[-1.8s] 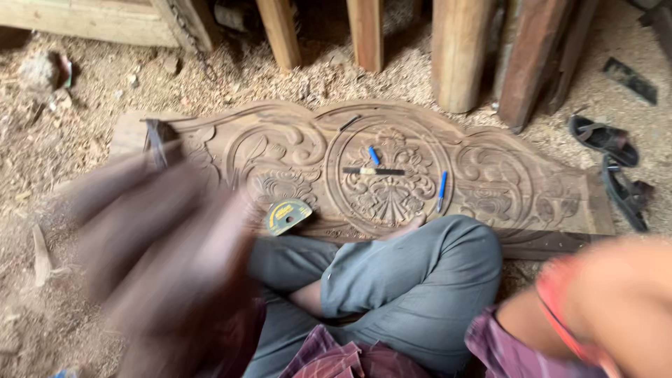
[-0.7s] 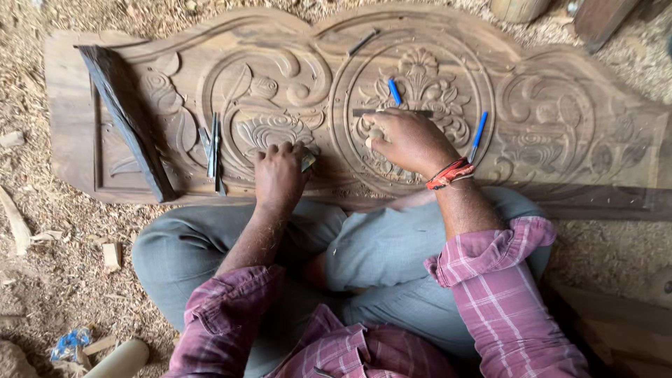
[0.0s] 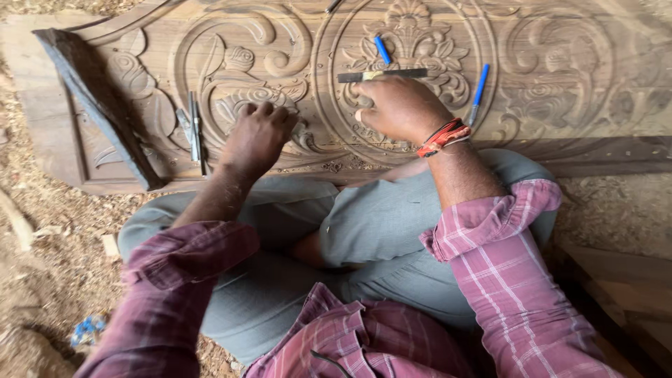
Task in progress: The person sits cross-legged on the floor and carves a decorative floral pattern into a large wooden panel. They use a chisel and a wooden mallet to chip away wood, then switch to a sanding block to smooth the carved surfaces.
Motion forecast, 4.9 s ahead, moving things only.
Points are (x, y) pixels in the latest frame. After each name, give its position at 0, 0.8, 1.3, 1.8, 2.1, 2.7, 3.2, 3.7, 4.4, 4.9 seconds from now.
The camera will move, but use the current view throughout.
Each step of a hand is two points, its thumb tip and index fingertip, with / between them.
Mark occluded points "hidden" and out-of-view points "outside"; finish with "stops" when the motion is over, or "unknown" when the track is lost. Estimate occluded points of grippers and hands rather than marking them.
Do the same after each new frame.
green and yellow folded sanding disc: (300, 133) (304, 138) (304, 138) (311, 145) (308, 152) (321, 129) (319, 144) (309, 146) (413, 98) (399, 111)
flat steel chisel with taped grip: (380, 75) (380, 75) (380, 75) (380, 75) (380, 75) (380, 75) (380, 75) (380, 75) (380, 75) (373, 90)
left hand: (281, 133)/(296, 119) (293, 149)/(290, 147) (296, 133)/(287, 131) (298, 140)/(330, 141) (303, 143)/(334, 135) (153, 92)/(168, 79) (154, 83)/(167, 71) (157, 80)/(172, 69) (172, 86)/(184, 78) (171, 84)/(178, 72)
right hand: (357, 114)/(354, 85) (359, 110)/(353, 83) (335, 138)/(332, 100) (310, 160)/(296, 114) (319, 177)/(299, 122) (334, 145)/(344, 104) (334, 158)/(335, 130) (327, 151)/(329, 119) (407, 95)/(417, 92) (382, 96)/(381, 81)

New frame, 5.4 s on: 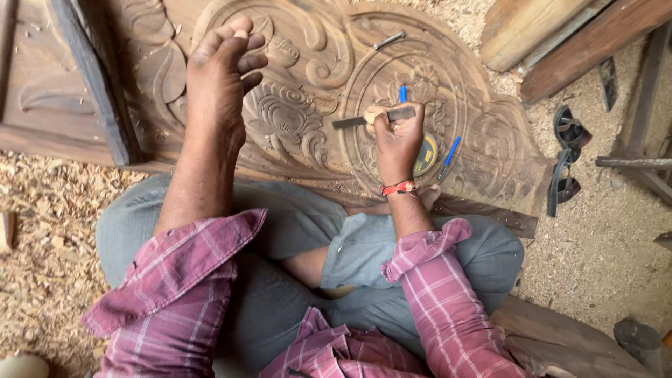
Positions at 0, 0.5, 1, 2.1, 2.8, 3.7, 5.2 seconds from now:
flat steel chisel with taped grip: (374, 118) (346, 130) (339, 146) (376, 134) (338, 141) (336, 129) (359, 168)
left hand: (241, 38)/(247, 22) (267, 68)/(277, 50) (279, 105)/(264, 70) (278, 104)/(267, 67) (286, 116)/(270, 68) (277, 100)/(265, 68) (277, 106)/(266, 74)
right hand: (380, 111)/(392, 109) (346, 126)/(344, 124) (340, 140)/(337, 136) (362, 139)/(360, 134) (335, 130)/(338, 130) (332, 115)/(336, 115) (349, 164)/(353, 167)

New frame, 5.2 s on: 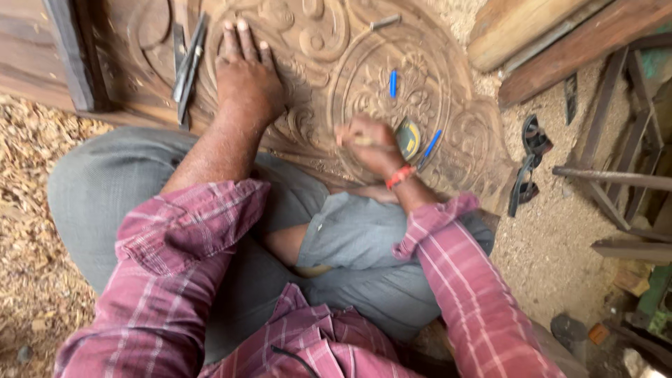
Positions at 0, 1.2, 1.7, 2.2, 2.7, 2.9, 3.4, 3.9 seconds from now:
flat steel chisel with taped grip: (360, 141) (363, 142) (427, 88) (477, 96) (456, 76) (409, 107) (367, 74) (344, 80)
left hand: (271, 72)/(262, 37) (269, 68)/(262, 28) (260, 0)/outside outside outside outside outside outside
right hand: (340, 142)/(344, 144) (345, 151)/(350, 148) (413, 97)/(407, 87) (484, 101)/(480, 99) (438, 86)/(440, 81) (380, 94)/(381, 88) (354, 63)/(352, 56) (341, 67)/(341, 56)

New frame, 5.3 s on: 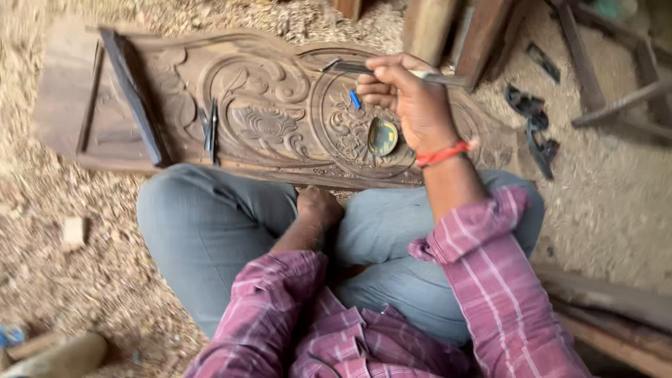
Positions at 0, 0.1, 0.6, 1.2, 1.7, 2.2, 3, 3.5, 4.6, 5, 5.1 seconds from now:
flat steel chisel with taped grip: (397, 72) (396, 79) (321, 153) (335, 162) (325, 145) (288, 133) (275, 144) (267, 133) (268, 133) (261, 136) (261, 142)
left hand: (335, 201)/(328, 199) (330, 202)/(324, 198) (215, 109)/(217, 103) (188, 98)/(183, 91) (199, 90)/(197, 82) (201, 92)/(203, 85) (239, 126)/(238, 127) (241, 127)/(238, 121) (234, 123)/(234, 119) stops
right hand: (384, 75)/(372, 72) (362, 83)/(353, 84) (308, 158)/(307, 161) (326, 164)/(324, 164) (312, 147)/(311, 147) (278, 136)/(274, 129) (271, 143)/(262, 141) (258, 139)/(257, 137) (257, 137)/(258, 135) (252, 139)/(253, 138) (253, 142)/(252, 141)

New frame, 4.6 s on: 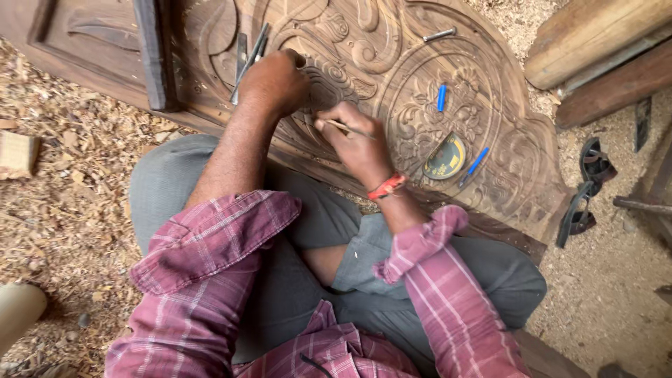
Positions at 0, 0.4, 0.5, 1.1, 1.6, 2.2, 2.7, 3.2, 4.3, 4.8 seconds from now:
flat steel chisel with taped grip: (341, 127) (331, 128) (328, 138) (336, 174) (390, 155) (389, 158) (392, 151) (398, 160) (385, 145) (367, 159)
left hand: (298, 76)/(300, 64) (296, 76)/(298, 64) (295, 76)/(298, 61) (286, 75)/(289, 58) (285, 73)/(294, 60) (287, 79)/(292, 60) (296, 79)/(296, 63) (299, 81)/(294, 63) (292, 77)/(294, 59) (288, 75)/(292, 59)
right hand: (325, 127)/(327, 122) (317, 126)/(320, 127) (317, 132)/(316, 131) (323, 161)/(329, 159) (368, 155)/(373, 149) (377, 165)/(377, 156) (379, 156)/(381, 151) (387, 165)/(390, 159) (381, 136)/(384, 136) (368, 154)/(368, 149)

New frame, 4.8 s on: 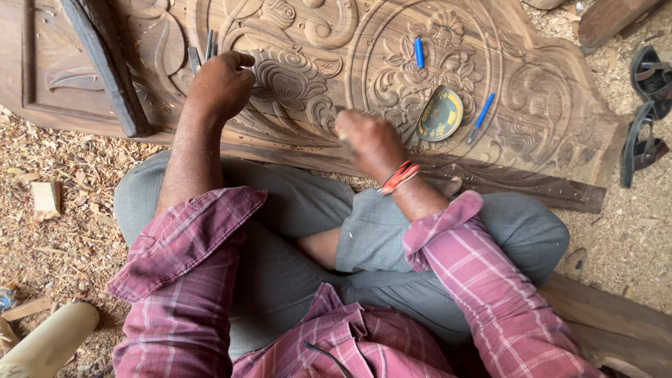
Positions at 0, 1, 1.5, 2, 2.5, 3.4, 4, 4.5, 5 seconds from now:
flat steel chisel with taped grip: (344, 140) (354, 124) (358, 142) (371, 148) (374, 151) (388, 138) (341, 134) (359, 130) (320, 137)
right hand: (346, 134)/(342, 129) (346, 121)/(346, 120) (349, 135)/(349, 133) (361, 145)/(361, 142) (364, 148)/(363, 145) (371, 144)/(378, 137) (325, 136)/(328, 132) (336, 138)/(337, 136) (302, 142)/(300, 137)

